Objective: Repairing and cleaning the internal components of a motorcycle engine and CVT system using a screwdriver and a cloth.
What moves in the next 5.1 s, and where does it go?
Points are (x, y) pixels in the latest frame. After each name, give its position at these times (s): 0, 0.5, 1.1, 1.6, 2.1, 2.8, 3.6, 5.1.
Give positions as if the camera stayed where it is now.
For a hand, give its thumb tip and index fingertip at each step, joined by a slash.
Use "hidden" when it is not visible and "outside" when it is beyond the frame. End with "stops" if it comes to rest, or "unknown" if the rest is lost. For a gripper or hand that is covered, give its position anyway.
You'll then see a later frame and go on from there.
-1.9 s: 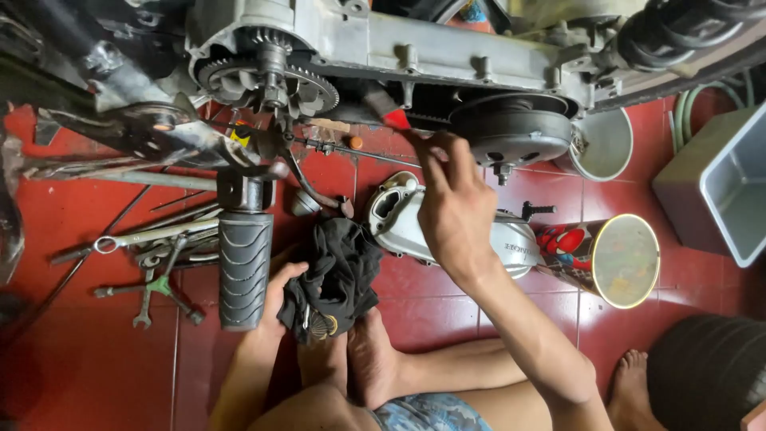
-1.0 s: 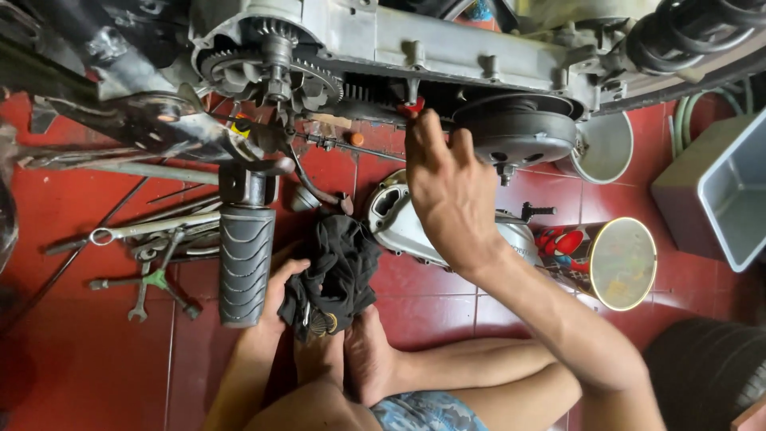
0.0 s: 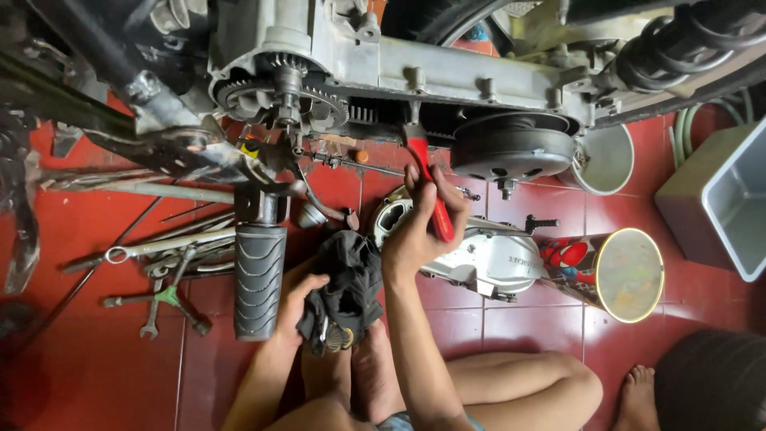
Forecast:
red-handled paintbrush: (424, 165) (414, 165) (426, 164) (417, 159) (413, 196) (370, 182) (385, 188) (375, 164)
black cloth with yellow print: (342, 291) (345, 289) (344, 289) (346, 289) (344, 289) (336, 310) (343, 295) (338, 302)
left hand: (335, 270)/(336, 249) (340, 274)/(345, 248) (334, 273)/(340, 248) (335, 272)/(340, 249) (326, 274)/(335, 261) (326, 279)/(335, 257) (324, 282)/(335, 271) (327, 287)/(336, 271)
right hand: (433, 184)/(433, 183) (413, 167)/(417, 177) (432, 161)/(432, 176) (420, 156)/(426, 173) (421, 207)/(425, 218) (370, 198)/(376, 196) (400, 189)/(402, 205) (384, 169)/(394, 186)

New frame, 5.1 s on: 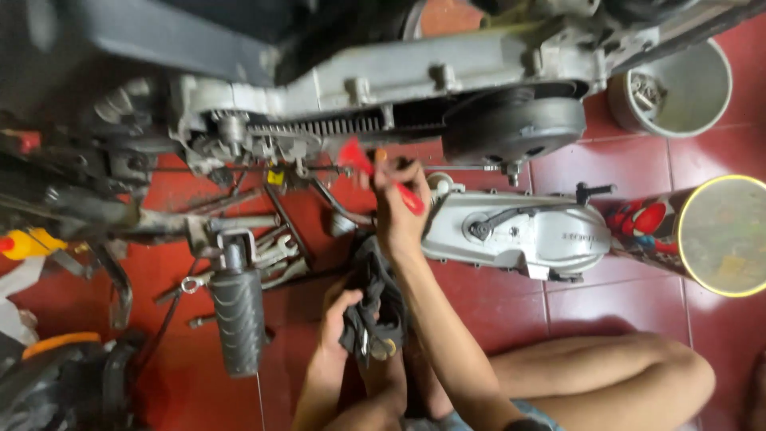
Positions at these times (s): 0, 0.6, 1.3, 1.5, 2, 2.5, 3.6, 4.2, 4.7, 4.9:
red-handled paintbrush: (371, 170) (349, 206) (390, 184) (382, 169) (365, 168) (374, 179) (372, 217) (402, 207) (395, 208) (357, 215)
right hand: (381, 174)/(396, 189) (357, 216)/(367, 222) (403, 195)/(412, 209) (386, 172)/(397, 183) (354, 168)/(371, 185) (366, 177)/(380, 194) (371, 216)/(393, 241) (393, 213)/(404, 212) (390, 217)/(398, 219) (356, 218)/(373, 229)

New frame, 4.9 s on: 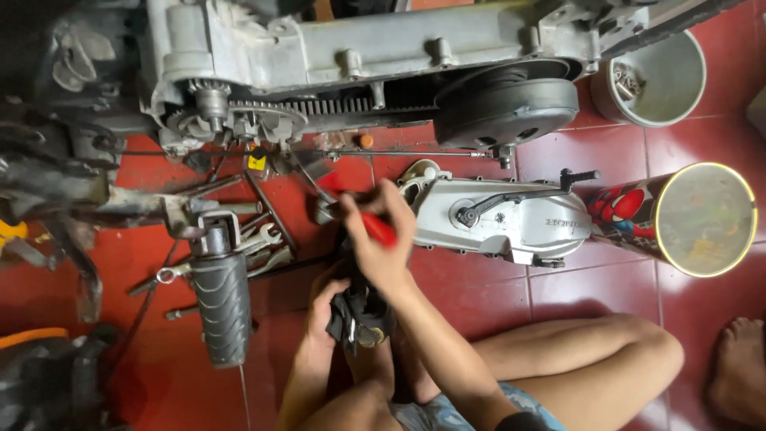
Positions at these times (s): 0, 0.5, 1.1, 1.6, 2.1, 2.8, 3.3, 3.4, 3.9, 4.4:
red-handled paintbrush: (343, 198) (356, 192) (404, 175) (412, 169) (382, 195) (329, 205) (333, 227) (361, 237) (399, 185) (401, 174)
black cloth with yellow print: (359, 305) (359, 307) (361, 289) (361, 284) (361, 295) (362, 310) (362, 308) (361, 302) (372, 287) (369, 283)
right hand: (343, 200)/(361, 212) (351, 191)/(367, 206) (404, 176)/(414, 181) (414, 171)/(420, 175) (376, 197)/(390, 222) (326, 206)/(314, 132) (340, 230)/(328, 151) (355, 234)/(348, 167) (402, 204)/(395, 193) (397, 183)/(389, 180)

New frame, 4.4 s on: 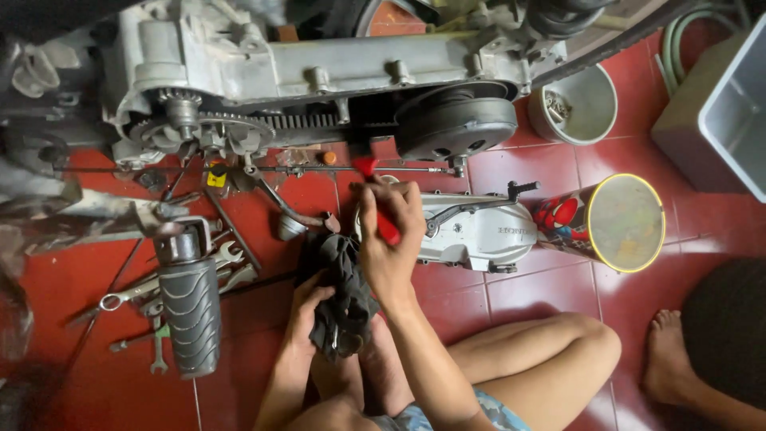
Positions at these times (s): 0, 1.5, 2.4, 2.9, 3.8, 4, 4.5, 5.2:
red-handled paintbrush: (372, 183) (449, 256) (471, 263) (552, 163) (495, 178) (458, 189) (391, 192) (389, 199)
black cloth with yellow print: (339, 297) (346, 292) (382, 296) (380, 293) (384, 289) stops
left hand: (334, 287)/(340, 275) (333, 273)/(346, 271) (418, 263)/(424, 246) (385, 259)/(402, 255) (395, 250)/(406, 250) (382, 249)/(394, 244) (384, 245)/(396, 241) (392, 246)/(399, 244)
right hand: (368, 191)/(360, 189) (460, 251)/(439, 251) (502, 261)/(488, 257) (567, 178)/(562, 167) (520, 186)/(516, 196) (487, 200)/(482, 208) (425, 206)/(415, 207) (413, 206)/(429, 220)

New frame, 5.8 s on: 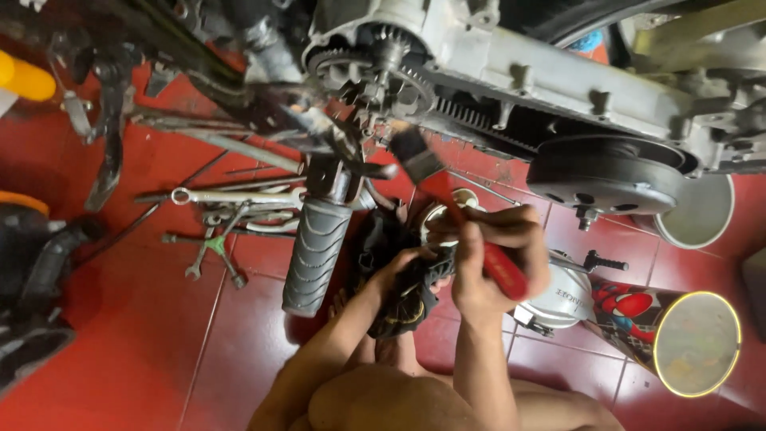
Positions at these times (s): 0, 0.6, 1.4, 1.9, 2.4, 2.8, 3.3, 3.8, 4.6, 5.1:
red-handled paintbrush: (451, 206) (431, 163) (414, 170) (457, 186) (484, 261) (464, 273) (438, 290) hidden hidden hidden
black cloth with yellow print: (410, 297) (408, 294) (399, 296) (408, 295) (401, 277) (394, 244) (436, 182) (426, 189) (435, 214) (440, 193)
left hand: (439, 254)/(448, 256) (443, 251)/(450, 257) (444, 247)/(447, 257) (433, 255)/(440, 263) (423, 247)/(433, 252) (385, 225)/(352, 182) (448, 196)/(421, 148) (407, 196)/(407, 130) (425, 205)/(424, 150) (436, 187)/(419, 118)
right hand: (469, 224)/(479, 238) (428, 166)/(446, 183) (398, 208)/(420, 208) (465, 209)/(477, 228) (492, 278)/(493, 284) (446, 278)/(455, 269) (455, 226)/(475, 186) (454, 204)/(458, 160) (460, 203)/(457, 167) (470, 175)/(463, 135)

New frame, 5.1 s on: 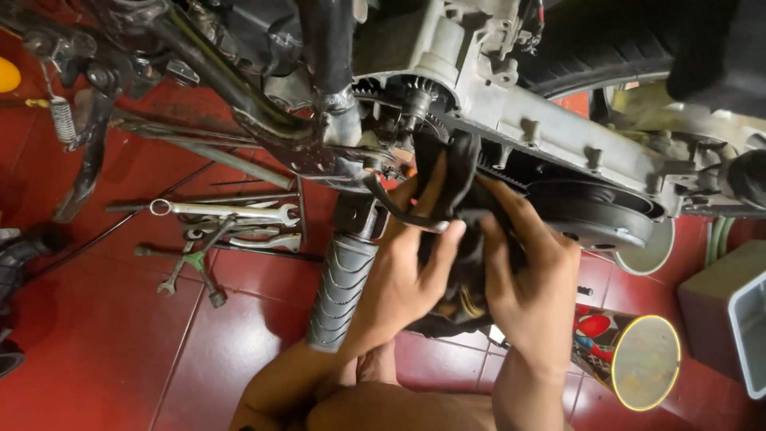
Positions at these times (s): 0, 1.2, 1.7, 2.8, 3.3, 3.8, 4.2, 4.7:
black cloth with yellow print: (458, 233) (428, 312) (421, 332) (420, 332) (433, 298) (402, 265) (412, 269) (420, 281)
left hand: (457, 228)/(442, 163) (416, 253)/(431, 205) (457, 230)/(432, 158) (460, 263)/(444, 194) (412, 261)/(435, 227) (402, 240)/(398, 213) (398, 190)/(331, 140) (417, 147)/(360, 100)
right hand: (488, 219)/(481, 180) (471, 304)/(472, 275) (463, 323)/(458, 300) (457, 318)/(456, 293) (467, 308)/(471, 281) (402, 266)/(411, 251) (425, 262)/(430, 239) (441, 283)/(440, 256)

